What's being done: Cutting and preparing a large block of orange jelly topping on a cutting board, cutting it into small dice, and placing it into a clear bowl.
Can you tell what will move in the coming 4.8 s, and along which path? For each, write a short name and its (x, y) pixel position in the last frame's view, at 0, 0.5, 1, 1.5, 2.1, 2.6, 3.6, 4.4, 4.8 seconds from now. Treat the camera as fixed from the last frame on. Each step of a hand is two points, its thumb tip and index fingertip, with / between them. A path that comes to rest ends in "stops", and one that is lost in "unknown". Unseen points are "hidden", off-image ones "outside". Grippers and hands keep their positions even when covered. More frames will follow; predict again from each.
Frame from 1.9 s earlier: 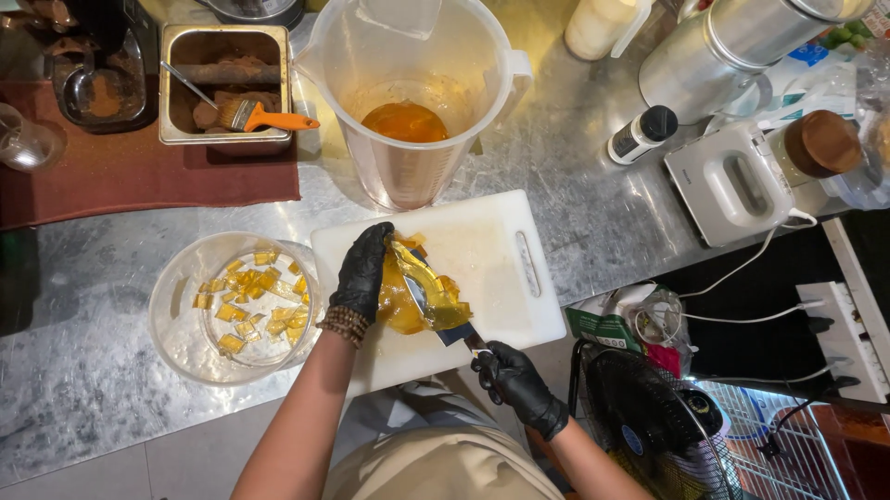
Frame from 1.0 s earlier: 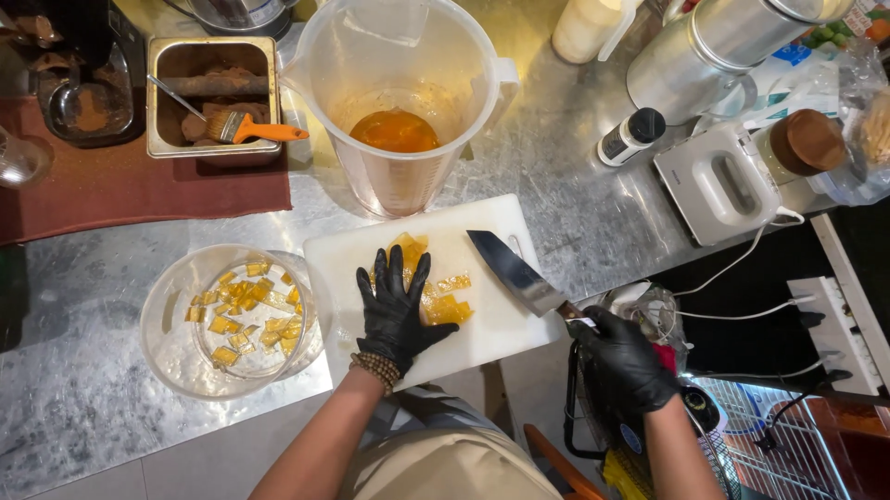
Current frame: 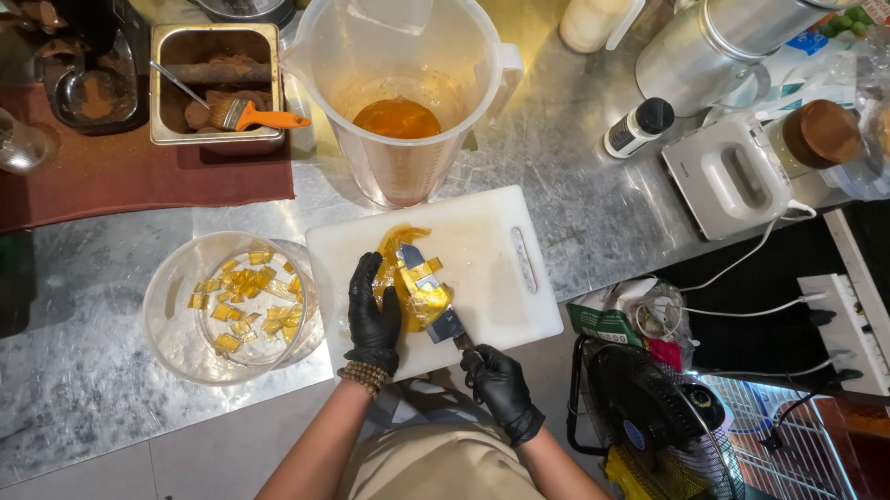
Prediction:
kitchen knife with wooden handle: (442, 321) (522, 294) (504, 259) stops
clump of diced orange jelly: (410, 281) (417, 281) (422, 289) (417, 280) (395, 300) (392, 292) (382, 255) (218, 283) (230, 290)
left hand: (387, 289)/(375, 258) (408, 261)/(396, 222) (412, 262)/(416, 254) (398, 261)/(404, 245) (374, 267)/(385, 246) (371, 267)/(387, 250) (351, 257)/(370, 246) (174, 280)/(211, 257) (203, 265)/(232, 257)
right hand: (469, 354)/(463, 364) (543, 330)/(548, 327) (475, 305)/(488, 274) (408, 276)/(423, 244) (392, 338)/(390, 267) (386, 295)/(386, 252) (376, 268)/(358, 239) (218, 297)/(201, 261) (223, 296)/(194, 268)

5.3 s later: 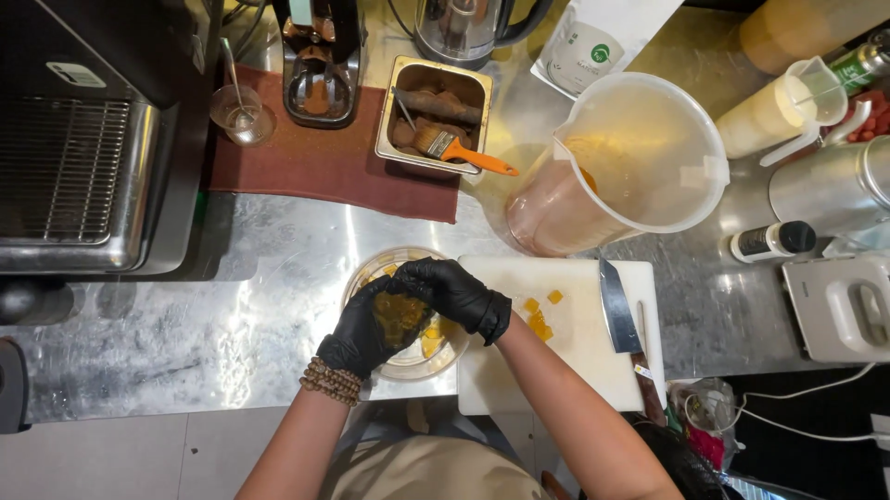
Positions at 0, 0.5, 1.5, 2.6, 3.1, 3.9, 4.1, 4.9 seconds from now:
clump of diced orange jelly: (398, 312) (393, 310) (369, 297) (375, 303) (375, 301) (387, 312) (384, 315) (387, 321)
left hand: (385, 280)/(413, 279) (384, 284)/(407, 283) (361, 263)/(384, 267) (366, 268)/(390, 273) (368, 270)/(386, 273) (385, 280)/(402, 279) stops
right hand: (409, 278)/(396, 276) (432, 288)/(420, 275) (431, 304)/(417, 295) (413, 327)/(406, 297) (416, 311)/(410, 296) (397, 330)/(399, 290) (398, 335)/(392, 307) (400, 330)/(393, 304)

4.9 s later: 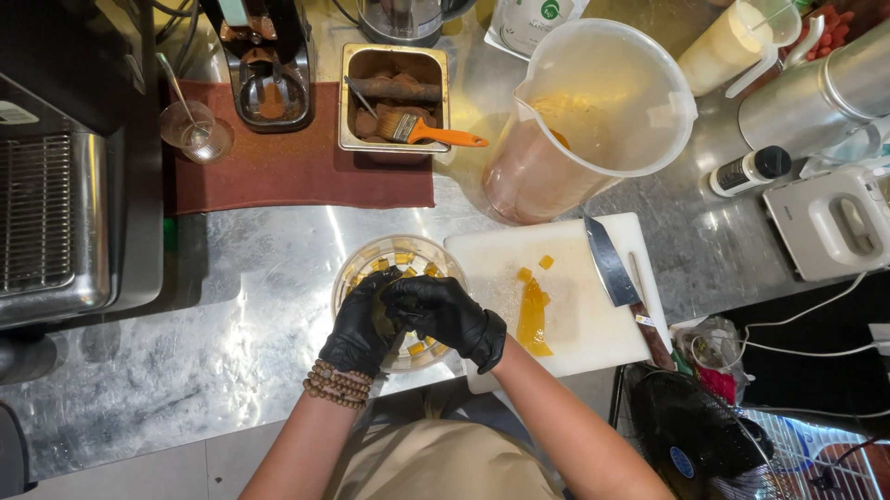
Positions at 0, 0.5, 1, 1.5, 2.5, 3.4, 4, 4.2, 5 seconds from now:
clump of diced orange jelly: (385, 311) (382, 297) (379, 291) (382, 293) (384, 302) (383, 290) (386, 286) (388, 292) (392, 302)
left hand: (383, 271)/(398, 270) (372, 269)/(385, 266) (362, 265)/(378, 255) (371, 274)/(388, 264) (369, 280)/(388, 276) (356, 276)/(388, 260) (368, 278)/(392, 267) (371, 277)/(392, 271) (377, 286)/(387, 277)
right hand: (401, 317)/(389, 293) (413, 308)/(407, 288) (410, 308)/(405, 280) (391, 318)/(387, 294) (395, 324)/(392, 303) (385, 323)/(388, 291) (385, 317)/(383, 296) (398, 306)/(389, 298) (403, 297)/(399, 300)

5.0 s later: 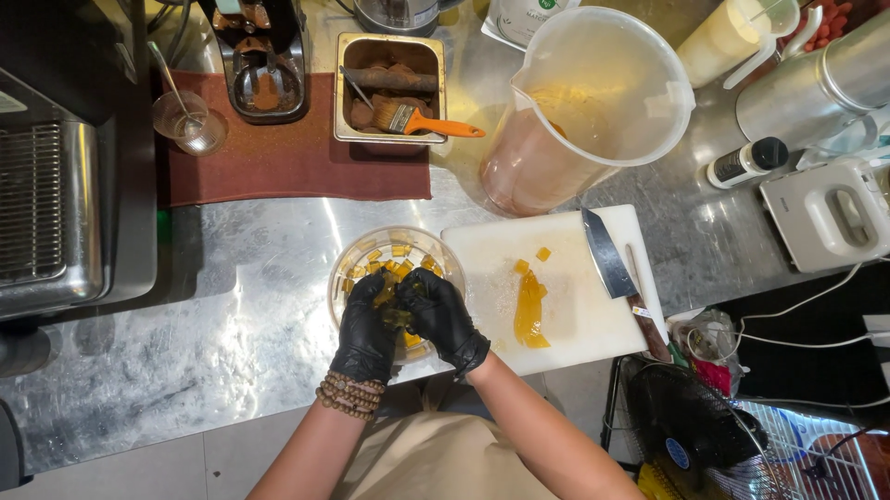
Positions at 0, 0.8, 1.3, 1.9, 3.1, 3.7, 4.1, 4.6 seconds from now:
left hand: (376, 280)/(386, 271) (383, 282)/(390, 265) (376, 284)/(376, 254) (387, 295)/(377, 256) (400, 283)/(394, 265) (403, 288)/(404, 275) (395, 294)/(403, 270) (388, 291)/(392, 242)
right hand: (402, 291)/(398, 294) (402, 296)/(396, 278) (415, 303)/(404, 267) (420, 298)/(409, 276) (419, 307)/(421, 297) (406, 311)/(400, 299) (408, 301)/(402, 297) (417, 290)/(405, 293)

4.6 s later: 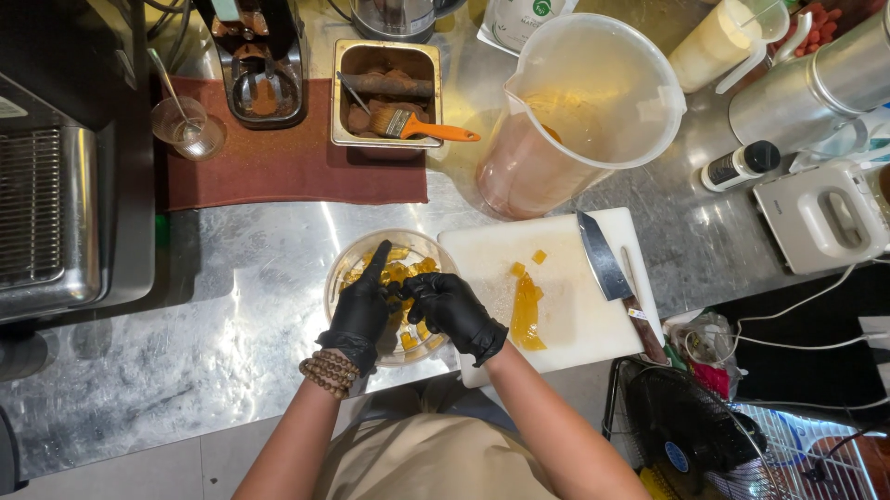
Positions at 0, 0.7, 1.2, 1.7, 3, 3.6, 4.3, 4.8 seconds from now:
strip of orange jelly: (526, 312) (526, 312) (526, 312) (526, 312) (526, 312) (526, 312) (532, 311) (548, 304)
left hand: (385, 292)/(389, 243) (397, 291)/(402, 279) (400, 299)/(398, 290) (392, 297)/(390, 283) (374, 291)/(380, 274) (337, 275)/(351, 252) (537, 328)/(513, 294) (547, 329)/(530, 303)
right hand: (413, 291)/(401, 294) (412, 297)/(405, 289) (411, 297)/(404, 286) (418, 292)/(409, 280) (413, 291)/(400, 271) (551, 287)/(538, 283) (581, 318)/(584, 305) (634, 321)/(641, 299)

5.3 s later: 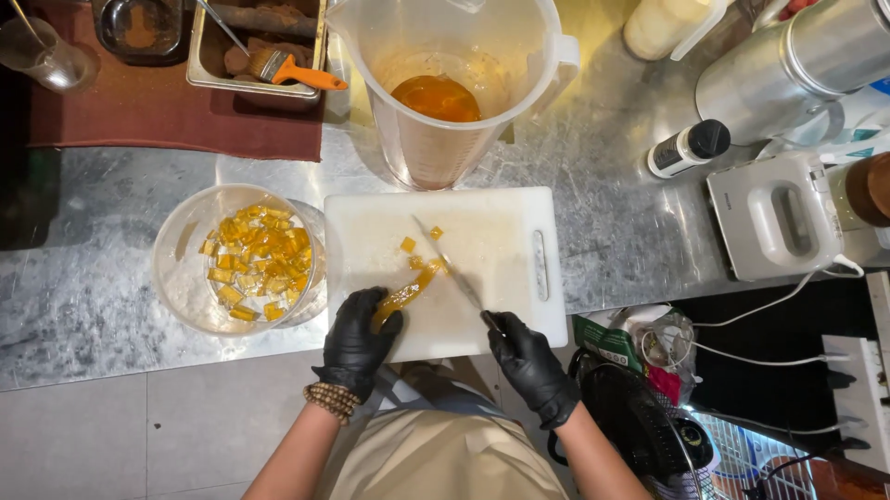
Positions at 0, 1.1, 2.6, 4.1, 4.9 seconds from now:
kitchen knife with wooden handle: (467, 292) (412, 295) (501, 280) (489, 290) (489, 290)
strip of orange jelly: (403, 294) (403, 297) (398, 294) (387, 316) (406, 293)
left hand: (392, 315)/(383, 292) (335, 329)/(343, 311) (361, 301)/(363, 284) (328, 320)/(335, 304) (384, 316)/(378, 281)
right hand: (492, 332)/(491, 315) (446, 346)/(435, 319) (502, 292)/(507, 279) (354, 268)/(367, 272) (421, 274)/(405, 259)

